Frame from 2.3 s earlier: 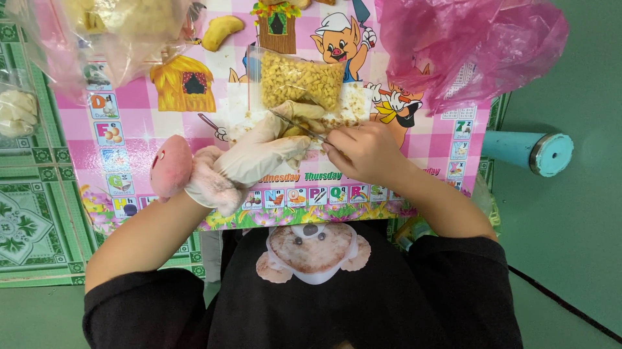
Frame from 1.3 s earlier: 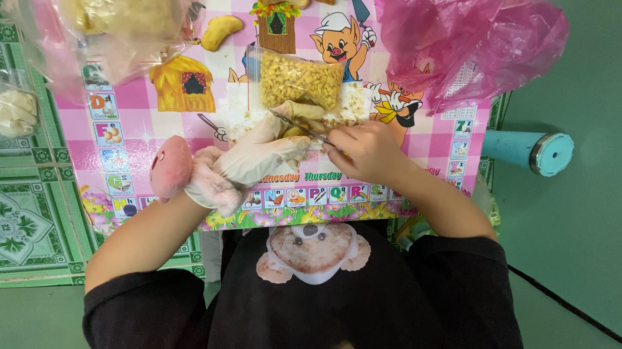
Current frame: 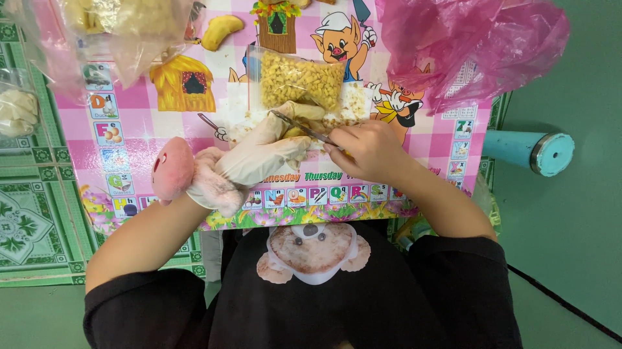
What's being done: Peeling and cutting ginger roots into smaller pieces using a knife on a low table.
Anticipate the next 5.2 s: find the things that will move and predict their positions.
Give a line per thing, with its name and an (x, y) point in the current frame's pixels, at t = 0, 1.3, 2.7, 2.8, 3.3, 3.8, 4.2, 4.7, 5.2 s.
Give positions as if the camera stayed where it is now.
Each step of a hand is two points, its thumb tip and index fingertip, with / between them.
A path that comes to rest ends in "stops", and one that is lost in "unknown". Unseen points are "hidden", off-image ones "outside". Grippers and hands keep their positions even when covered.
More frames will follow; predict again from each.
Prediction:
small knife with yellow handle: (312, 134) (316, 137) (321, 143) (316, 143) (320, 139) (320, 140) (325, 132) (328, 132) (326, 138)
peeled yellow ginger piece: (296, 132) (294, 134) (295, 131) (295, 130) (291, 133) (299, 127) (299, 123) (306, 123) (312, 123)
left hand: (306, 143)/(315, 114) (307, 145)/(316, 116) (303, 142)/(316, 112) (303, 142)/(316, 112) (283, 155)/(315, 113) (292, 151)/(322, 103) (289, 150)/(321, 97) (297, 153)/(319, 94) (310, 154)/(326, 101)

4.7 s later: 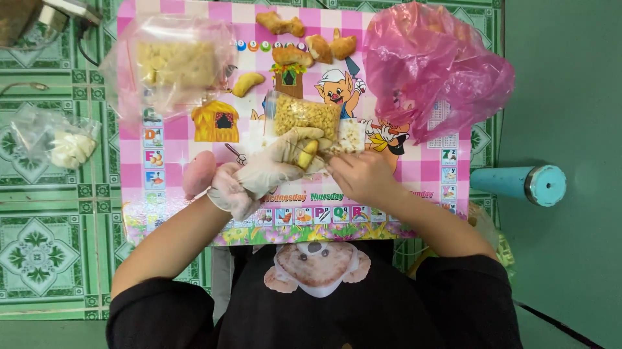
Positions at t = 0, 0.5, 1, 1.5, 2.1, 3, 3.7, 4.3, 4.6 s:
small knife with yellow handle: (325, 158) (323, 163) (320, 154) (321, 162) (319, 163) (321, 142) (318, 94) (321, 114) (383, 120)
peeled yellow ginger piece: (307, 153) (311, 151) (301, 145) (299, 154) (296, 156) (297, 140) (273, 124) (275, 162) (260, 151)
left hand: (300, 177)/(317, 130) (310, 175)/(322, 134) (311, 166)/(315, 141) (320, 165)/(315, 153) (322, 175)/(310, 152) (316, 149)/(309, 141) (294, 141)/(293, 120) (287, 170)/(275, 166) (278, 175)/(282, 161)
right hand: (330, 164)/(335, 166) (328, 166)/(328, 165) (324, 160)/(333, 160) (325, 162)/(332, 164) (324, 163)/(330, 166) (327, 149)/(330, 144) (327, 106)/(331, 102) (331, 115)/(345, 118) (391, 128)/(398, 127)

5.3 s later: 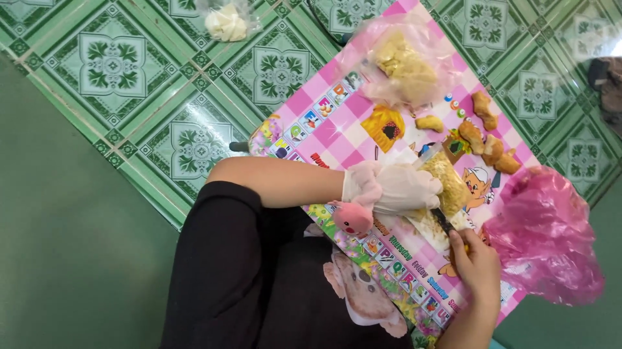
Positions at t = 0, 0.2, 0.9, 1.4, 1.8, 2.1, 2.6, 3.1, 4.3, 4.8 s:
small knife with yellow handle: (448, 228) (448, 233) (424, 229) (410, 226) (405, 224) (408, 226) (410, 229) (410, 226) (465, 225) (474, 244)
peeled yellow ginger piece: (418, 208) (419, 213) (404, 206) (392, 201) (390, 198) (391, 198) (390, 196) (387, 202) (432, 199) (440, 211)
left hand: (409, 215)/(423, 209) (417, 214)/(422, 207) (411, 216)/(415, 203) (402, 209)/(409, 198) (400, 203)/(406, 195) (402, 203)/(408, 195) (400, 206)/(401, 198) (396, 214)/(393, 201) (446, 209)/(449, 198) (446, 212)/(462, 196)
right hand: (452, 234)/(450, 238) (454, 239)/(453, 243) (427, 233)/(427, 242) (414, 229)/(415, 235) (409, 230)/(410, 234) (410, 231)/(412, 236) (411, 232)/(413, 238) (412, 231)/(413, 237) (472, 233)/(481, 236) (482, 251)/(486, 257)

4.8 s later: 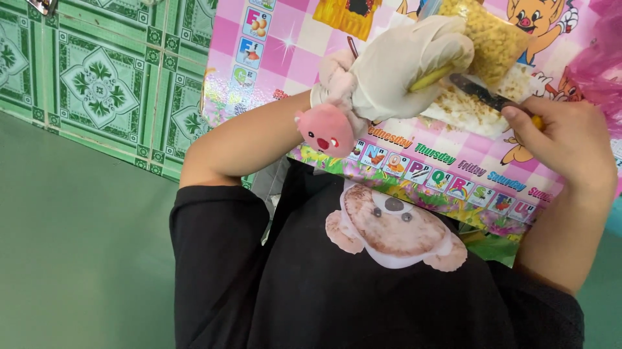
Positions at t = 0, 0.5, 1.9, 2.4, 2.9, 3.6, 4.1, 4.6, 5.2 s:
small knife with yellow handle: (502, 104) (477, 126) (447, 132) (446, 117) (440, 124) (436, 133) (437, 127) (435, 123) (442, 124)
peeled yellow ginger piece: (431, 79) (427, 105) (413, 116) (370, 107) (392, 115) (388, 120) (380, 122) (430, 128) (435, 125)
left hand: (443, 76)/(457, 40) (440, 110)/(464, 97) (366, 145)/(366, 137) (325, 139)/(330, 140) (369, 140)/(370, 132) (345, 149)/(348, 143) (330, 149)/(338, 157) (435, 149)/(444, 130) (436, 145)/(453, 123)
right hand: (514, 109)/(522, 114) (496, 138)/(502, 135) (461, 136)/(462, 133) (458, 129)/(456, 127) (457, 128)/(453, 126) (455, 133)/(451, 132) (451, 135)/(448, 132) (447, 134)/(443, 131) (455, 134)/(449, 130)

